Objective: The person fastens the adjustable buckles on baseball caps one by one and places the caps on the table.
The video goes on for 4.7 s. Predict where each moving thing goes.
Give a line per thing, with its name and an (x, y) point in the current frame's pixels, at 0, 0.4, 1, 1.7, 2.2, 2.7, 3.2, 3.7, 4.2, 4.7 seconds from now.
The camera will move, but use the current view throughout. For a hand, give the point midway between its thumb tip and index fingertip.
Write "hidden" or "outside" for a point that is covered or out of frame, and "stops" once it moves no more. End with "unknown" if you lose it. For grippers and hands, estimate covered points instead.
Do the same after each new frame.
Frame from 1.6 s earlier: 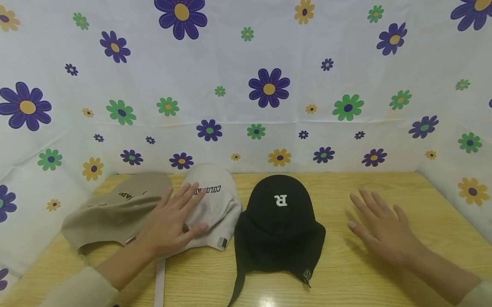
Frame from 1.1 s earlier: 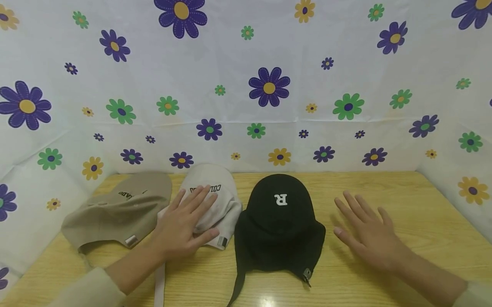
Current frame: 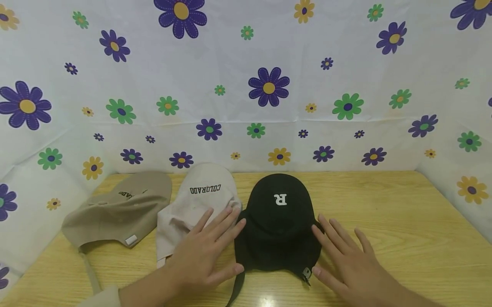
left hand: (237, 237) (239, 250) (241, 269) (239, 286) (256, 284) (259, 289) (248, 281) (239, 277) (250, 275) (260, 268)
right hand: (299, 240) (293, 254) (291, 260) (289, 282) (290, 284) (291, 269) (293, 269) (294, 265) (293, 261) (290, 260)

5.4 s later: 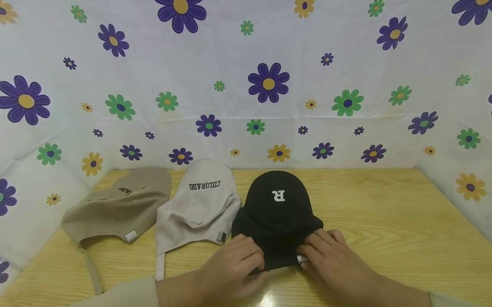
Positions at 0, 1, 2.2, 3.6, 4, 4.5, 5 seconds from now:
right hand: (288, 251) (285, 250) (285, 251) (281, 253) (277, 252) stops

